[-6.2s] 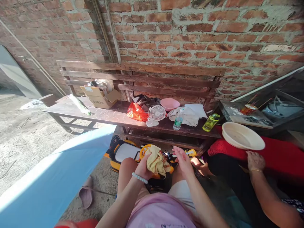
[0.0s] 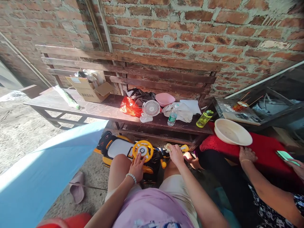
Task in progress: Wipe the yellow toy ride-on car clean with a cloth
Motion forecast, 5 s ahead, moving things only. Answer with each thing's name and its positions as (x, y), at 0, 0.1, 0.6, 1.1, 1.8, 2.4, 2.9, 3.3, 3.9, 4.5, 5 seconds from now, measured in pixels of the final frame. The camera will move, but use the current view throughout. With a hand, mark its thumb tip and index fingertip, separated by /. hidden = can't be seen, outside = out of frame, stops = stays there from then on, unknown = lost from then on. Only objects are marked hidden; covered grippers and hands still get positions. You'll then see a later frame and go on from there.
pale yellow cloth: (169, 148) (176, 146) (166, 150) (181, 146) (172, 156) (176, 156) (172, 153) (168, 150) (175, 149) (182, 147) (185, 158)
right hand: (172, 152)/(169, 147) (178, 150)/(176, 145) (168, 155)/(166, 149) (183, 150)/(182, 145) (175, 160)/(172, 155) (174, 156)/(173, 154) unknown

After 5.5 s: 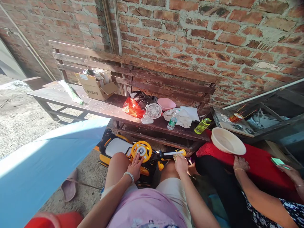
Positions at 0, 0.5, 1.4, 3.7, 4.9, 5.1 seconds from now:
pale yellow cloth: (177, 156) (168, 158) (165, 157) (168, 160) (166, 153) (166, 154)
right hand: (178, 159)/(176, 157) (171, 159)/(167, 154) (164, 154)/(161, 151) (169, 157)/(166, 152) (168, 153)/(164, 153) (163, 152)/(160, 151)

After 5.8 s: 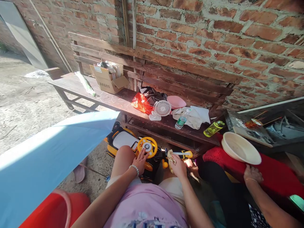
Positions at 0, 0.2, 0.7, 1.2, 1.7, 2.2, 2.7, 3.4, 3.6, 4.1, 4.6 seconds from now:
pale yellow cloth: (171, 160) (171, 163) (170, 161) (182, 157) (169, 167) (161, 149) (165, 160) hidden hidden hidden hidden
right hand: (171, 161)/(168, 155) (173, 165)/(170, 161) (172, 164)/(170, 159) (184, 159)/(184, 155) (168, 163)/(166, 161) (164, 153)/(162, 152) (153, 160)/(154, 159) (155, 161)/(154, 160) (157, 158)/(156, 156) (151, 165)/(148, 159) (154, 169)/(152, 166)

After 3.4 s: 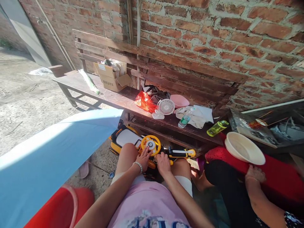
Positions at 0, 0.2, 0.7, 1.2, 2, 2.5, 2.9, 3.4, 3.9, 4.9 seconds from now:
pale yellow cloth: hidden hidden hidden hidden (154, 146) (151, 143) (144, 146) (156, 152) (144, 140) (149, 150)
left hand: (145, 164)/(152, 152) (145, 164)/(151, 151) (145, 163)/(152, 151) (145, 164)/(151, 150) (142, 163)/(147, 149) (143, 152)/(143, 147) (138, 150)/(140, 149) (147, 161)/(148, 149) (149, 160)/(148, 147) (145, 160)/(147, 148)
right hand: (159, 158)/(157, 158) (160, 156)/(159, 153) (154, 162)/(151, 157) (157, 166)/(155, 163) (157, 147)/(155, 146) (154, 145)/(151, 139) (143, 151)/(141, 151) (159, 153)/(156, 154) (146, 140)/(143, 140) (152, 155)/(148, 150)

